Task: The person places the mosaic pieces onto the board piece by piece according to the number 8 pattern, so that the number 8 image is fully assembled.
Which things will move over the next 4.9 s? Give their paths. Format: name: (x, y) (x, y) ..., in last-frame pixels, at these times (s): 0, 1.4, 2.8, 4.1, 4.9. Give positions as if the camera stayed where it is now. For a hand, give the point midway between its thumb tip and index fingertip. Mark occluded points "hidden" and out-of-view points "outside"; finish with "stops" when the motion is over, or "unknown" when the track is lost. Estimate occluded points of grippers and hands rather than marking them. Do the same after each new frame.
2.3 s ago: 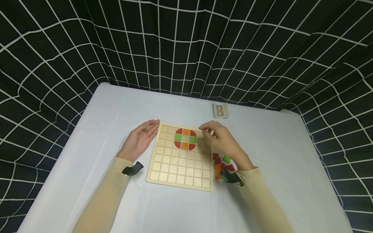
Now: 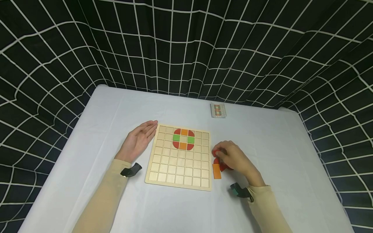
red quarter-circle mosaic piece: (214, 153) (198, 143) (189, 155) stops
right hand: (218, 153) (202, 141) (192, 153) (193, 154) (218, 145)

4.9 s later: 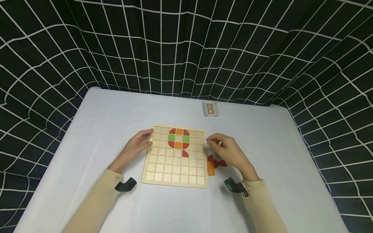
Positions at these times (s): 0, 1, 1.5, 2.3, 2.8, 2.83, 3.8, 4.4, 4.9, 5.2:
orange square mosaic piece: (211, 172) (211, 172) (211, 172) (211, 172) (211, 172) (211, 172) (211, 171) (211, 171) (210, 171) (213, 165)
left hand: (155, 136) (158, 157) stops
right hand: (211, 143) (224, 144) (227, 143) (223, 148) (222, 149) (221, 149) (214, 170) (215, 170) (212, 170) (216, 167)

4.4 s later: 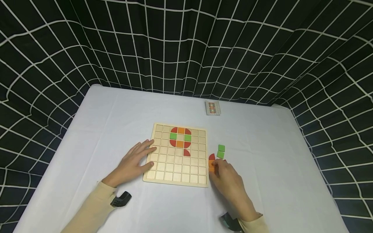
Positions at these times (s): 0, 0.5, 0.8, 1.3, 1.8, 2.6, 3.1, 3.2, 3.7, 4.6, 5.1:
orange square mosaic piece: (212, 170) (212, 170) (215, 164) (209, 144) (192, 139) (181, 145) (179, 150) stops
right hand: (216, 170) (214, 170) (218, 166) (214, 146) (197, 138) (187, 144) (184, 149) (184, 149) (183, 150) (188, 147) (200, 139)

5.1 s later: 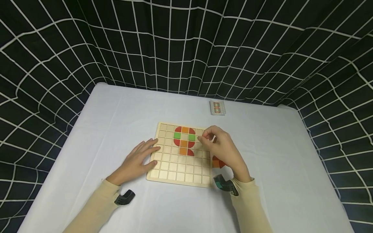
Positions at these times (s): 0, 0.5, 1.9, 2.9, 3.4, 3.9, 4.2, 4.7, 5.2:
red quarter-circle mosaic piece: (215, 158) (215, 158) (216, 158) (218, 143) (202, 138) (189, 137) (181, 140) (176, 146) (175, 151)
right hand: (205, 139) (218, 140) (221, 159) (222, 144) (208, 139) (196, 138) (188, 140) (182, 144) (181, 147)

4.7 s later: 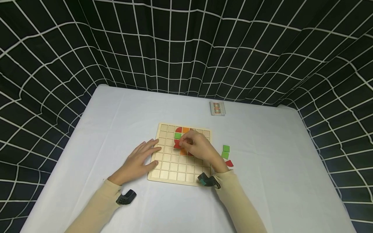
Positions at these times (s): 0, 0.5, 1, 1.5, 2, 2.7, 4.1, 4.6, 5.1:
right hand: (183, 144) (181, 147) (181, 149) (181, 148) (185, 138) (208, 134) (232, 144) (231, 147) (230, 151)

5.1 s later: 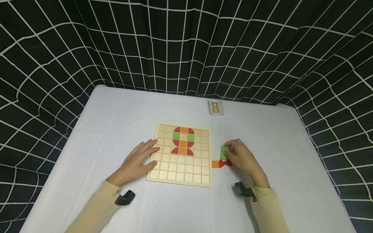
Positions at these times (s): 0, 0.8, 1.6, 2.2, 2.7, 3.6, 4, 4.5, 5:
green square mosaic piece: (225, 150) (219, 142) (204, 141) (195, 147) (192, 152) (189, 160) stops
right hand: (229, 150) (225, 142) (210, 141) (201, 146) (197, 151) (194, 158) (194, 158) (195, 156) (206, 148)

